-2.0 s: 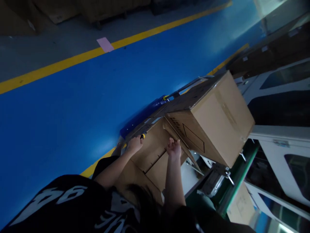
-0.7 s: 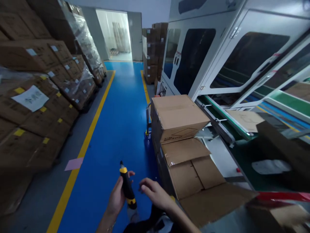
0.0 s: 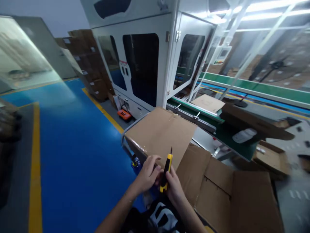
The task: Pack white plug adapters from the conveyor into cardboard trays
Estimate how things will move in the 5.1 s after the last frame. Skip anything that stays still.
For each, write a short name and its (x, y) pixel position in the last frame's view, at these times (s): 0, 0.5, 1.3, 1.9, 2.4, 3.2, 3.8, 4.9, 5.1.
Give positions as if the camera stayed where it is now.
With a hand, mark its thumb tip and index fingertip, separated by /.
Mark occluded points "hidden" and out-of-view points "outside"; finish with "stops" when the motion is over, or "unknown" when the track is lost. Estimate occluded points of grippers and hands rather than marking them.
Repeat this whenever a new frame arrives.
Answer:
yellow and black utility knife: (167, 172) (174, 118) (169, 112) (160, 125) (148, 136) (118, 221) (157, 183) (145, 175) (144, 173)
left hand: (158, 166)/(160, 159) (146, 125)/(148, 121) (144, 125)/(148, 120) (144, 123)/(148, 120) (143, 123)/(148, 120) (158, 126)/(159, 128) (161, 131)/(161, 131) stops
right hand: (167, 172)/(164, 164) (172, 120)/(177, 116) (168, 114)/(169, 115) (159, 124)/(162, 123) (144, 139)/(151, 135) (114, 214)/(127, 226) (152, 180)/(165, 189) (147, 170)/(156, 186) (145, 168)/(154, 184)

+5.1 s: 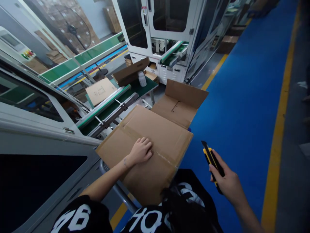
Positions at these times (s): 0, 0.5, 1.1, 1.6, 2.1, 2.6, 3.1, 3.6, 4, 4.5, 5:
yellow and black utility knife: (213, 166) (205, 181) (176, 175) (115, 226) (141, 190) (141, 189) (212, 188) (228, 218) (153, 179) (127, 138) (130, 137)
large cardboard carton: (144, 152) (147, 153) (140, 168) (138, 177) (153, 153) (152, 148) (157, 149) (162, 153) (163, 154) (147, 155) (148, 158)
left hand: (151, 151)/(150, 150) (154, 149)/(149, 152) (100, 231)/outside outside/(104, 231) (140, 190)/(141, 186) (138, 186)/(139, 183) (205, 184)/(207, 182) (212, 204)/(214, 202) (147, 169)/(149, 170) (125, 132)/(128, 132) (123, 130)/(126, 131)
right hand: (211, 164)/(215, 152) (206, 184)/(204, 168) (179, 187)/(176, 167) (138, 225)/(124, 224) (177, 169)/(171, 164) (175, 168)/(177, 160) (173, 166)/(177, 159) (173, 156)/(179, 149) (179, 133)/(183, 132) (174, 143)/(177, 139) (171, 161)/(173, 151)

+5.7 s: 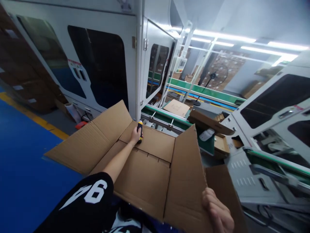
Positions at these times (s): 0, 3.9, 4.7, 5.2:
large cardboard carton: (143, 170) (137, 179) (136, 165) (136, 165)
left hand: (141, 127)/(140, 130) outside/(99, 230) unknown
right hand: (216, 217)/(211, 224) (164, 178)/(161, 170) (168, 126)/(175, 121) (169, 141)/(169, 139)

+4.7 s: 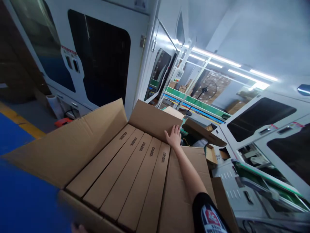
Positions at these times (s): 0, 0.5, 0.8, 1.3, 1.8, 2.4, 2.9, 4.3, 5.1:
large cardboard carton: (128, 175) (129, 175) (134, 165) stops
flat printed cardboard box: (156, 181) (156, 181) (156, 181) (156, 181) (160, 177) (158, 176) (153, 181) (139, 157) (111, 158)
right hand: (167, 132)/(175, 126) (168, 148)/(168, 146) (136, 232)/(139, 214) outside/(150, 213) (150, 206)/(159, 198) (154, 201)/(159, 195) (170, 201)/(166, 212) (79, 204)/(79, 184) (144, 193)/(150, 184)

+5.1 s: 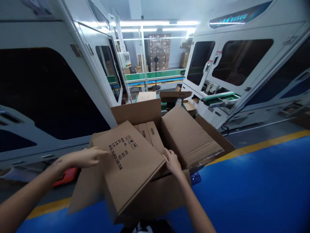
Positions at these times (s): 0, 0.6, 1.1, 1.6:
flat printed cardboard box: (128, 163) (132, 170) stops
flat printed cardboard box: (156, 138) (160, 144) (165, 140) (126, 146)
left hand: (99, 157)/(112, 149) (153, 136)/(163, 132) (154, 128)/(166, 126) (89, 130)/(92, 120)
right hand: (166, 155)/(166, 149) (169, 154)/(168, 147) (170, 154)/(172, 140) (115, 194)/(104, 172)

